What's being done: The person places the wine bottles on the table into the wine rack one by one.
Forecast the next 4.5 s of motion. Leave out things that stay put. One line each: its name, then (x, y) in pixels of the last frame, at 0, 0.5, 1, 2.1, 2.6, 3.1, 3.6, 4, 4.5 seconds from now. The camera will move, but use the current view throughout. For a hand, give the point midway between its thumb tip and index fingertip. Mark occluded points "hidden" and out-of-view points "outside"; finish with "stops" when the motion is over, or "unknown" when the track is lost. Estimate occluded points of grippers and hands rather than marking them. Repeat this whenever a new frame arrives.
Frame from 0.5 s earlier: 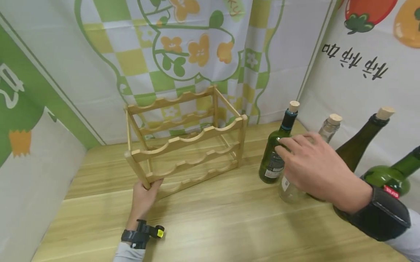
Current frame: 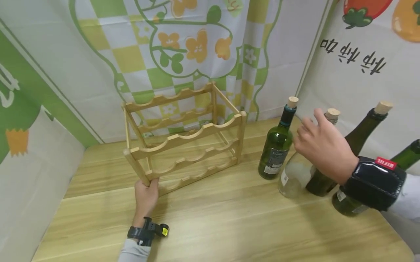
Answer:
clear glass wine bottle: (303, 162) (303, 162) (303, 164) (276, 192) (248, 202) (232, 200) (221, 203) (219, 205) (220, 206)
left hand: (151, 180) (151, 180) (152, 179) (153, 179) (155, 176) (145, 187) (173, 197) (194, 203) (192, 204)
right hand: (306, 141) (311, 137) (309, 139) (277, 155) (263, 166) (261, 175) (250, 188) (246, 193) (243, 198)

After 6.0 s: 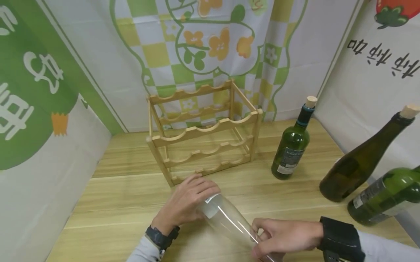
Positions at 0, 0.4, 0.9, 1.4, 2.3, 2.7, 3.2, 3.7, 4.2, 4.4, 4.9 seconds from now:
clear glass wine bottle: (226, 218) (228, 219) (234, 213) (243, 193) (255, 167) (250, 157) (241, 142) (234, 129) (231, 124) (229, 122) (228, 120)
left hand: (209, 202) (212, 201) (209, 191) (158, 173) (169, 166) stops
right hand: (246, 245) (236, 252) (245, 251) (254, 239) (258, 209) (251, 194) (240, 172) (235, 157) (229, 148) (228, 147) (226, 144)

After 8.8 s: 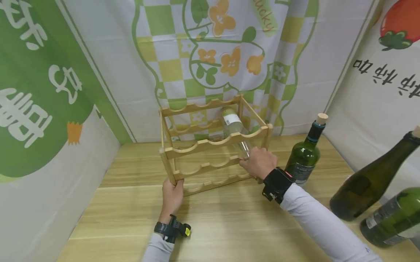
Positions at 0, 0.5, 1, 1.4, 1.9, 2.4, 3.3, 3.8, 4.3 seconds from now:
green wine bottle with dark label and teal neck: (303, 157) (303, 157) (303, 157) (303, 157) (303, 157) (302, 160) (302, 160) (305, 161) (307, 176)
right hand: (239, 164) (241, 165) (248, 167) (266, 163) (288, 148) (296, 147) (298, 139) (304, 137) (321, 157)

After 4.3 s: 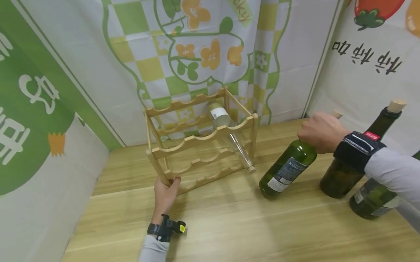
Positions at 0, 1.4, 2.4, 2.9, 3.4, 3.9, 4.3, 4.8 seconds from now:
green wine bottle with dark label and teal neck: (295, 162) (256, 195) (238, 207) (236, 222) (236, 230) (232, 224) (235, 202) (230, 193)
left hand: (173, 177) (222, 203) (208, 198) (207, 205) (212, 207) (198, 195) (161, 187) (171, 177)
right hand: (307, 141) (277, 185) (257, 216) (252, 246) outside unknown

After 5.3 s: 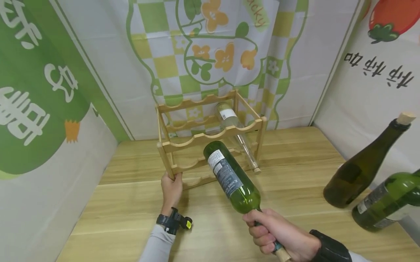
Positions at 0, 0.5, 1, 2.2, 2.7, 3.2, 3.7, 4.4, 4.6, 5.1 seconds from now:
green wine bottle with dark label and teal neck: (236, 184) (228, 172) (218, 155) (210, 138) (209, 134) stops
right hand: (238, 218) (228, 201) (216, 182) (204, 159) (202, 154) (201, 153) (202, 151) (203, 154) stops

